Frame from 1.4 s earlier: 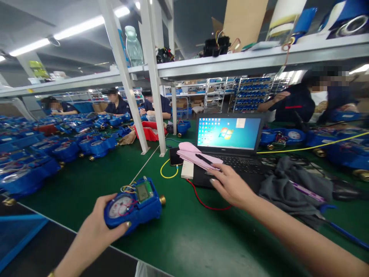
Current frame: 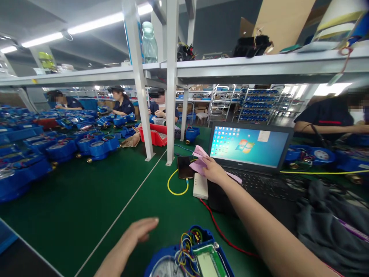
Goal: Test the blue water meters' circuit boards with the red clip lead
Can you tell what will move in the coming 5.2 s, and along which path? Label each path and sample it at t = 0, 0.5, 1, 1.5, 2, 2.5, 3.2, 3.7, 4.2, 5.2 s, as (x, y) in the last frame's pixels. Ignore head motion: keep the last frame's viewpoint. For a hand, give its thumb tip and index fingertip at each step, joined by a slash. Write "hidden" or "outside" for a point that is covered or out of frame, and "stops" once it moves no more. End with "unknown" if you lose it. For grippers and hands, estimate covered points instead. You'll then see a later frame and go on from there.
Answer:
blue water meter: (189, 262) (189, 262) (189, 262) (189, 262) outside outside outside outside outside outside
pink cloth: (211, 165) (216, 170) (216, 170) (213, 168) (225, 176) stops
left hand: (160, 243)/(160, 219) (181, 164)/(181, 161) (179, 164)/(178, 161) (166, 167)/(169, 166) outside/(174, 250) outside/(197, 251) (218, 271)/(204, 263) (214, 238)/(213, 245) (228, 276)/(227, 274) outside
right hand: (200, 165)/(199, 158) (206, 168)/(205, 156) (206, 168)/(205, 157) (203, 164)/(199, 160) (273, 221)/(258, 211) outside/(346, 244) outside/(367, 271) unknown

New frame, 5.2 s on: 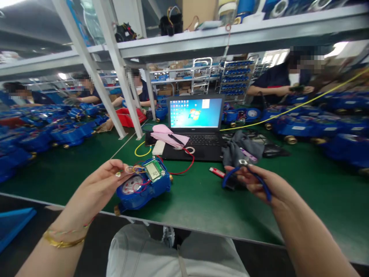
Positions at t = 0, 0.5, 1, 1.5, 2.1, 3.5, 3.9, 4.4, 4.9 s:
blue water meter: (143, 185) (146, 186) (146, 184) (147, 182) (144, 186) (144, 186) (144, 186) (151, 179) (152, 186)
blue-handled cutting pliers: (244, 172) (210, 194) (143, 217) (141, 207) (228, 166) (254, 172) stops
red clip lead: (186, 171) (186, 171) (186, 171) (186, 171) (186, 171) (174, 151) (174, 154) (174, 152) (176, 165)
left hand: (128, 174)/(126, 168) (130, 175)/(125, 172) (131, 176)/(127, 172) (132, 177)/(128, 174) (128, 170)/(127, 166) (159, 163)/(162, 176) (155, 171)/(157, 184) (163, 182)/(147, 162) (167, 197)/(152, 166)
right hand: (244, 169)/(244, 172) (214, 197)/(215, 193) (147, 200)/(131, 221) (142, 193)/(130, 210) (225, 172)/(227, 164) (173, 154)/(173, 154) (160, 162)/(161, 164) (161, 164)/(161, 162) (160, 179)/(157, 178)

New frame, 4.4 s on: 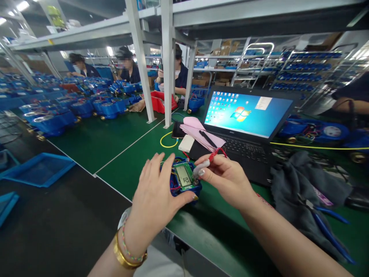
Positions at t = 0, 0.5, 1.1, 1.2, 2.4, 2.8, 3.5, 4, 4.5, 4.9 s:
blue water meter: (176, 180) (175, 188) (177, 189) (176, 189) (177, 192) (178, 191) (178, 191) (175, 188) stops
red clip lead: (213, 156) (212, 174) (215, 181) (216, 181) (214, 179) (212, 180) (209, 182) (203, 181) (206, 171) (204, 176)
left hand: (191, 190)/(176, 158) (192, 209)/(182, 166) (195, 208)/(183, 169) (195, 208)/(183, 169) (195, 211)/(182, 169) (193, 210)/(182, 169) (192, 208)/(182, 169) (191, 206)/(181, 169) (189, 202)/(181, 168) (182, 198)/(181, 168)
right hand: (197, 170)/(196, 166) (191, 188)/(189, 188) (190, 192)/(185, 190) (190, 191)/(185, 190) (189, 191)/(185, 192) (189, 190)/(183, 192) (187, 192)/(183, 195) (187, 190)/(184, 194) (188, 182)/(183, 181) (188, 187)/(187, 186)

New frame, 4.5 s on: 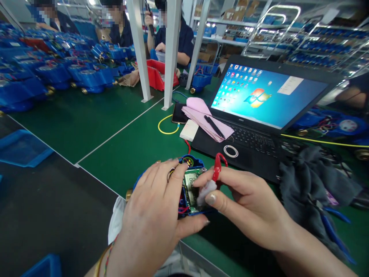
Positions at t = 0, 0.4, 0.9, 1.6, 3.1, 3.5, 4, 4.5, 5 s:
red clip lead: (217, 169) (213, 173) (212, 174) (210, 177) stops
left hand: (196, 208)/(187, 166) (187, 205)/(187, 167) (188, 205)/(187, 167) (188, 206)/(186, 166) (190, 206)/(186, 167) (188, 204)/(186, 167) stops
right hand: (202, 192)/(195, 191) (200, 198)/(200, 198) (200, 197)/(199, 199) (197, 198)/(195, 201) (199, 199)/(197, 203) (199, 200)/(196, 204) (200, 200)/(196, 206) (200, 199)/(195, 205) (200, 198)/(196, 202)

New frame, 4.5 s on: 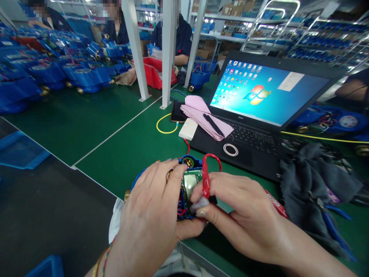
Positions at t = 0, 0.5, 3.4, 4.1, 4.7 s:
red clip lead: (206, 178) (207, 179) (197, 171) (211, 176) (210, 186)
right hand: (199, 202)/(194, 208) (199, 201)/(195, 205) (184, 206)/(194, 207) (201, 203)/(201, 205) (200, 215)/(199, 217)

